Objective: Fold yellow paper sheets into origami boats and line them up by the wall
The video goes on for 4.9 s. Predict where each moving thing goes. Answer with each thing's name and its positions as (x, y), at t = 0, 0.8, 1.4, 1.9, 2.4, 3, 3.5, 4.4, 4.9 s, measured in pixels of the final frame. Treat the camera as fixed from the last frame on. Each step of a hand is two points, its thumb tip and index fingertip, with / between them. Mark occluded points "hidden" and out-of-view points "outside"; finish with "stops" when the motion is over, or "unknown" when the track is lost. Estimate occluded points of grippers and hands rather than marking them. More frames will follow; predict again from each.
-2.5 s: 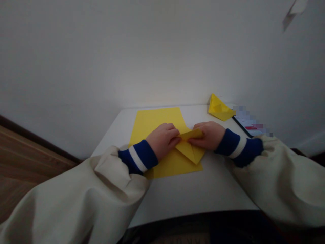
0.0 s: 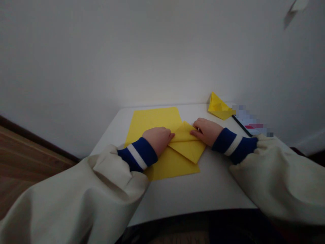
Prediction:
partly folded yellow origami paper: (187, 141) (188, 141) (188, 138) (189, 130) (188, 128) (186, 126) (184, 136) (183, 137) (186, 139)
left hand: (174, 133)/(166, 139) (177, 135)/(166, 140) (175, 134)/(169, 136) (172, 126)/(168, 129) (171, 123)/(167, 122) (171, 124)/(166, 124) (167, 134)/(162, 135) (165, 133)/(160, 135) (172, 134)/(164, 138)
right hand: (190, 131)/(194, 133) (191, 132)/(191, 130) (191, 125)/(192, 125) (195, 118)/(197, 117) (196, 118)/(198, 115) (195, 118)/(194, 113) (197, 132)/(198, 133) (196, 131)/(202, 136) (190, 133)/(196, 136)

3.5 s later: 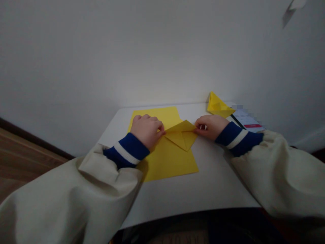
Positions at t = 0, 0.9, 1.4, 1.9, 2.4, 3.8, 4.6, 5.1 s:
partly folded yellow origami paper: (182, 134) (182, 134) (185, 137) (186, 139) (187, 140) (186, 141) (186, 142) (183, 138)
left hand: (165, 131)/(160, 132) (163, 130)/(158, 133) (170, 131)/(162, 136) (176, 134)/(166, 141) (174, 134)/(168, 133) (178, 136)/(182, 126) (177, 142)/(182, 129) (170, 136)/(175, 124)
right hand: (196, 129)/(197, 130) (195, 129)/(202, 133) (189, 130)/(195, 133) (187, 131)/(194, 133) (187, 131)/(191, 129) (184, 137)/(183, 127) (190, 140)/(186, 142) (190, 134)/(185, 135)

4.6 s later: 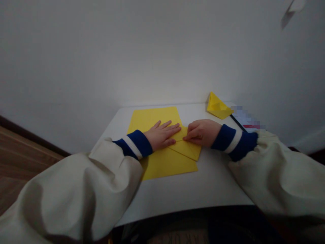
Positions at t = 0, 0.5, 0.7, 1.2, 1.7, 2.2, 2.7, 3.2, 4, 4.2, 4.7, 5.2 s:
partly folded yellow origami paper: (184, 142) (181, 137) (179, 134) (180, 132) (180, 131) (180, 130) (180, 131) (181, 135) (182, 137) (182, 138) stops
left hand: (175, 141)/(181, 129) (169, 135)/(174, 124) (167, 130)/(165, 126) (166, 129)/(162, 130) (166, 126)/(160, 130) (164, 126)/(159, 129) (162, 127)/(159, 126) (164, 130)/(172, 124) (178, 134)/(177, 124) (178, 132)/(176, 125) (175, 136)/(177, 126) (173, 138)/(176, 127)
right hand: (188, 140)/(184, 141) (188, 134)/(183, 135) (187, 132)/(183, 133) (188, 130)/(183, 120) (187, 129)/(189, 130) (187, 126)/(191, 129) (188, 127)/(191, 126) (190, 126)/(186, 125) (181, 132)/(184, 125) (179, 133)/(184, 125) (188, 134)/(191, 130) (195, 133)/(197, 132)

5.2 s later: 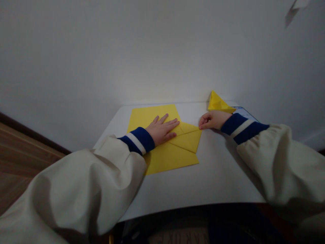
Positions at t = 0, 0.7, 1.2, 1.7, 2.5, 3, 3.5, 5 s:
partly folded yellow origami paper: (185, 136) (184, 134) (181, 118) (182, 126) (180, 126) (178, 125) (180, 124) (184, 118)
left hand: (175, 133)/(179, 122) (175, 132)/(176, 117) (178, 121)/(176, 117) (181, 125)/(173, 129) (179, 126)/(174, 127) (176, 125)/(173, 124) (174, 127)/(176, 124) (169, 115)/(168, 122)
right hand: (199, 128)/(201, 128) (191, 128)/(196, 127) (187, 119)/(189, 116) (182, 127)/(184, 126) (192, 126)/(190, 125) (193, 120)/(185, 119) (185, 121)/(187, 125) (192, 115)/(193, 118)

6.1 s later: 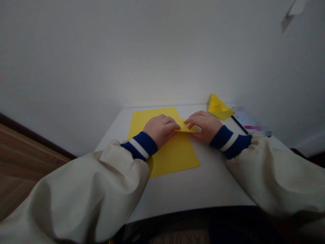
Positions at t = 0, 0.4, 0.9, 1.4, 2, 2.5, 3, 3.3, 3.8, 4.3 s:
partly folded yellow origami paper: (183, 126) (184, 128) (184, 128) (181, 131) (183, 133) (183, 131) (183, 133) (182, 135) stops
left hand: (177, 131)/(179, 127) (169, 131)/(174, 130) (176, 137)/(181, 132) (168, 131)/(173, 131) (177, 141)/(182, 133) (178, 138)/(178, 137) (177, 133)/(170, 139) (176, 134)/(169, 140) stops
right hand: (191, 132)/(188, 129) (194, 131)/(187, 124) (193, 131)/(188, 130) (188, 141)/(182, 130) (190, 137)/(183, 135) (189, 139)/(192, 139) (190, 139)/(196, 139) (191, 139)/(197, 139) (192, 140)/(198, 142) (193, 138)/(200, 141)

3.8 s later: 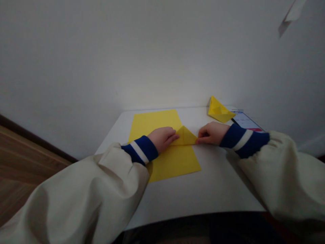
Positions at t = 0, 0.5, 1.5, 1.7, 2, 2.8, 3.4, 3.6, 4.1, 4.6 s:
partly folded yellow origami paper: (184, 137) (184, 136) (184, 138) (184, 137) (184, 137) (186, 132) (187, 132) (186, 133) (186, 133) (187, 129)
left hand: (179, 136)/(171, 142) (179, 134)/(170, 140) (182, 142)/(176, 146) (182, 142)/(177, 142) (180, 141)/(177, 142) (185, 138)/(175, 142) (180, 136)/(170, 138) (178, 137)/(169, 138) (175, 140)/(169, 139) (170, 134)/(168, 134)
right hand: (196, 141)/(202, 143) (197, 139)/(203, 142) (200, 143)/(203, 143) (200, 144)/(203, 144) (201, 143)/(202, 144) (188, 139)/(192, 142) (189, 135)/(193, 136) (190, 135)/(195, 136) (190, 136)/(196, 136) (191, 133)/(196, 134)

